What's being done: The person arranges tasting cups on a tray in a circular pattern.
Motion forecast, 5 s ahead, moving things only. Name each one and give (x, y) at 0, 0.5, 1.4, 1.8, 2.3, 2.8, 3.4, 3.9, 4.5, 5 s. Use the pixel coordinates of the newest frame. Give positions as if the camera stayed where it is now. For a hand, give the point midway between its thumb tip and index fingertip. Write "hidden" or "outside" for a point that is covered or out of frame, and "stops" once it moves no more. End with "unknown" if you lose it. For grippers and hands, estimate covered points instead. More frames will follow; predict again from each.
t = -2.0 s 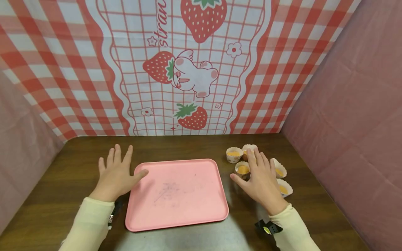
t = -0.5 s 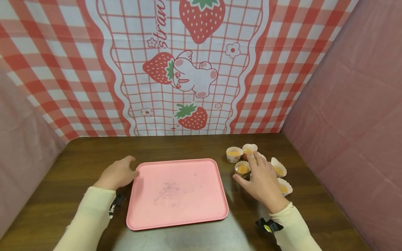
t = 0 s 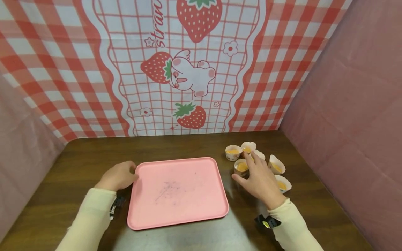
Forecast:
tan paper cup with orange filling: (241, 168) (241, 168) (240, 167) (240, 167) (237, 168) (235, 170) (234, 169) (233, 164) (232, 161) (228, 160)
right hand: (242, 163) (242, 161) (239, 163) (239, 164) (237, 166) (235, 167) (234, 165) (233, 162) (232, 159) (229, 157)

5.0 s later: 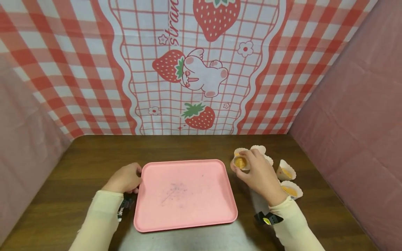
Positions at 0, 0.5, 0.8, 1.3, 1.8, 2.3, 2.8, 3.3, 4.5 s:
tan paper cup with orange filling: (239, 163) (227, 164) (217, 165) (210, 167) (208, 168) (207, 170) (204, 171) stops
right hand: (240, 161) (227, 161) (217, 163) (209, 166) (208, 168) (206, 168) (204, 169) (223, 156) (240, 148)

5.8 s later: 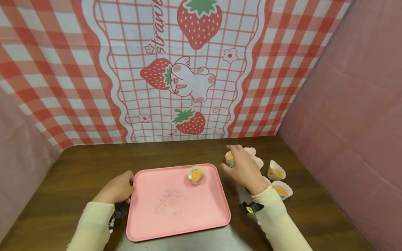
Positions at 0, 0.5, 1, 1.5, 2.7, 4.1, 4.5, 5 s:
white patterned paper cup with orange filling: (232, 159) (231, 158) (228, 160) (226, 160) (223, 159) (218, 161) stops
right hand: (228, 155) (231, 153) (233, 158) (231, 160) (226, 158) (219, 160) stops

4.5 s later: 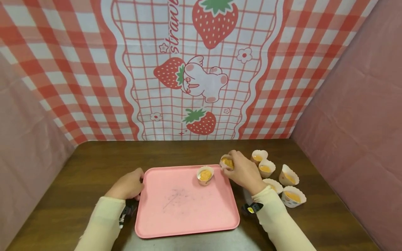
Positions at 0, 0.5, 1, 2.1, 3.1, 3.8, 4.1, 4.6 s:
white patterned paper cup with orange filling: (227, 162) (226, 164) (226, 163) (223, 159) (193, 159) (186, 167) (186, 169) (186, 171)
right hand: (228, 162) (227, 164) (227, 163) (223, 158) (194, 159) (189, 167) stops

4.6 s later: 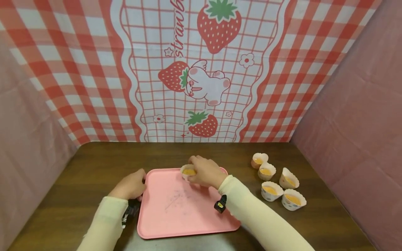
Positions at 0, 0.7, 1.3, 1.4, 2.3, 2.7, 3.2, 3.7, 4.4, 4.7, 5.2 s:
white patterned paper cup with orange filling: (271, 191) (271, 191) (271, 191) (271, 191) (271, 191) (271, 191) (270, 192) (267, 185) (255, 176) (248, 176) (237, 177)
right hand: (192, 170) (228, 161) (245, 165) (248, 166) (268, 186) (271, 189) (269, 189) (268, 184) (256, 176) (252, 176) (240, 179)

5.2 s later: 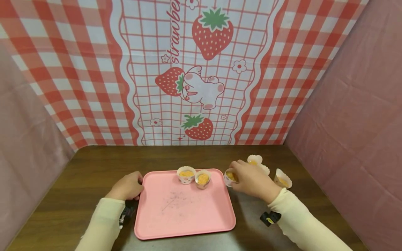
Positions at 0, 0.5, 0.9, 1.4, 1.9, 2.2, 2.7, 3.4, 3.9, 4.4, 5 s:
white patterned paper cup with orange filling: (232, 177) (218, 185) (211, 191) (208, 193) stops
right hand: (234, 179) (219, 185) (213, 190) (210, 192) (210, 191) (211, 191) (215, 182) (240, 165) (261, 166) (261, 172) (260, 171)

